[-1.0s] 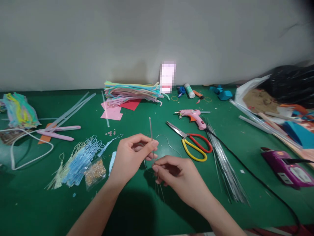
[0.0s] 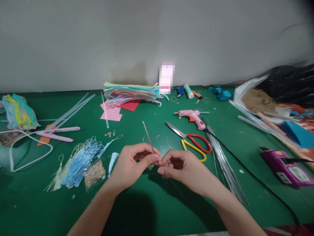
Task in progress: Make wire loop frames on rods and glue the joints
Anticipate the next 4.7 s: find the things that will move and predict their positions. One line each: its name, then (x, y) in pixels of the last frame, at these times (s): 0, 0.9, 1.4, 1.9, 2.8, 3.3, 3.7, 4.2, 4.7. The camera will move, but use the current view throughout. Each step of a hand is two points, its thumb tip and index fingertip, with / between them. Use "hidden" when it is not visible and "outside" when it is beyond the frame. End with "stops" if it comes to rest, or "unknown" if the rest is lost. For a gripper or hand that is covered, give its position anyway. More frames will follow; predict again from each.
straight silver wire bundle rod: (159, 161) (156, 163) (157, 160) (182, 136) (182, 156) (167, 142) (175, 150) (184, 156) (180, 132)
left hand: (160, 155)/(160, 159) (158, 153)/(157, 155) (160, 151)/(159, 151) (171, 161)/(172, 169) (161, 184)/(162, 204) (143, 164)/(148, 164) (152, 171)/(156, 174) (156, 177)/(164, 201) (153, 167)/(160, 164)
right hand: (157, 171)/(161, 170) (157, 179)/(161, 178) (160, 176)/(162, 177) (171, 150)/(173, 148) (216, 110)/(204, 120) (188, 126)/(175, 124) (173, 139)/(166, 150) (188, 142)/(177, 158) (163, 147)/(160, 144)

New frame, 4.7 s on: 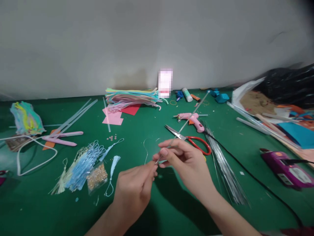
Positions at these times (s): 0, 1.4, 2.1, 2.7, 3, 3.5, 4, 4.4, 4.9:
straight silver wire bundle rod: (178, 135) (180, 138) (176, 146) (175, 150) (172, 158) (170, 162) (167, 164) (162, 157) (166, 147)
left hand: (153, 169)/(160, 166) (155, 176)/(156, 181) (136, 171)/(136, 175) (170, 161)/(171, 164) (169, 163)/(168, 171) (168, 166)/(168, 170) (165, 171)/(167, 165) (160, 160)/(161, 165) (144, 163)/(143, 176)
right hand: (162, 149)/(159, 146) (177, 135)/(172, 139) (198, 126)/(190, 129) (178, 137)/(174, 141) (174, 142)/(172, 146) (177, 140)/(175, 148) (174, 138)/(170, 142) (175, 135)/(172, 141) (182, 133)/(177, 139)

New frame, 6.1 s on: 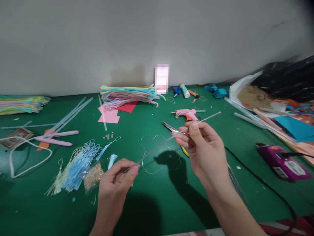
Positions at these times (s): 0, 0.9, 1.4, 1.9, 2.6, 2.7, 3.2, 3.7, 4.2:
straight silver wire bundle rod: (172, 138) (183, 147) (203, 149) (196, 146) (175, 150) (175, 150) (171, 147) (172, 149) (163, 156)
left hand: (136, 166)/(136, 169) (145, 163)/(144, 171) (144, 163)/(145, 164) (139, 163)/(142, 166) (144, 173)/(140, 183) (144, 174)/(139, 184) (144, 186)/(141, 198) (145, 182)/(149, 187) (159, 174)/(162, 176)
right hand: (191, 122)/(188, 126) (152, 159)/(152, 158) (151, 156)/(151, 159) (151, 162)/(151, 167) (154, 164)/(156, 166) (153, 164)/(155, 167) (150, 174)/(152, 170) (177, 134)/(171, 137) (161, 144)/(158, 148)

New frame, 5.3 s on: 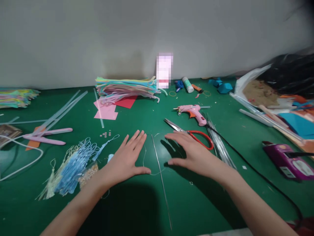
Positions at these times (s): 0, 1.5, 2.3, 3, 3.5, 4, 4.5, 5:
thin curved wire: (144, 159) (144, 159) (133, 158) (132, 160) (134, 161) (135, 162) (135, 160) (135, 160)
thin curved wire: (168, 142) (166, 140) (166, 149) (165, 148) (157, 143) (161, 140) stops
left hand: (153, 171)/(148, 136) (140, 176)/(140, 138) (145, 177)/(144, 139) (142, 178)/(141, 141) unknown
right hand: (168, 160)/(165, 139) (177, 174)/(169, 145) (178, 197)/(173, 188) (175, 171)/(168, 150) (166, 171)/(160, 147) (165, 163)/(162, 145) (165, 170)/(160, 145) (167, 171)/(162, 151)

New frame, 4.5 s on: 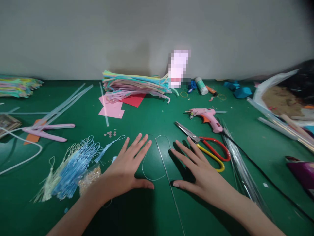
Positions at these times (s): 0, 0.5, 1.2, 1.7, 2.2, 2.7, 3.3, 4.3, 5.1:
straight silver wire bundle rod: (169, 180) (169, 180) (171, 186) (170, 185) (168, 181) (165, 181) (166, 184) (164, 185) (168, 183)
thin curved wire: (143, 166) (143, 166) (140, 171) (139, 168) hidden hidden (145, 173) (147, 148) (135, 201)
thin curved wire: (170, 146) (170, 146) (170, 145) (170, 149) (169, 146) (170, 146) hidden (172, 149) (186, 161)
left hand: (154, 188)/(153, 141) (154, 182)/(153, 141) (148, 166)/(148, 146) (153, 188)/(152, 144) unknown
right hand: (175, 180)/(171, 151) (177, 181)/(172, 157) (159, 159)/(165, 160) (174, 173)/(173, 149) (163, 164)/(170, 166) (167, 158)/(167, 159) (164, 160)/(163, 159) (175, 148)/(178, 152) (166, 155)/(165, 155)

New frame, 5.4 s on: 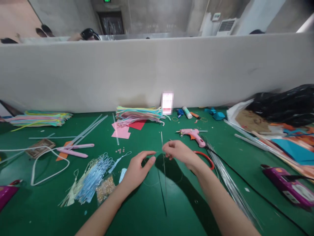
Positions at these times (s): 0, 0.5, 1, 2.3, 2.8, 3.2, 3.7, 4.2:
straight silver wire bundle rod: (164, 161) (158, 140) (154, 136) (159, 148) (155, 147) (155, 147) (155, 146) (155, 144)
pink hot glue gun: (194, 134) (194, 134) (194, 134) hidden (189, 130) (188, 113) (185, 115) (187, 122)
left hand: (156, 156)/(158, 153) (163, 128)/(161, 129) (150, 119)/(150, 120) (165, 128)/(163, 131) (163, 128)/(163, 129) (164, 130)/(163, 133) (163, 128)/(163, 131) (160, 126)/(160, 128)
right hand: (164, 149)/(163, 153) (162, 117)/(158, 117) (152, 130)/(151, 132) (176, 115)/(172, 119) (187, 133)/(191, 132) (183, 119)/(189, 123) (180, 121)/(187, 125) (182, 127)/(185, 131)

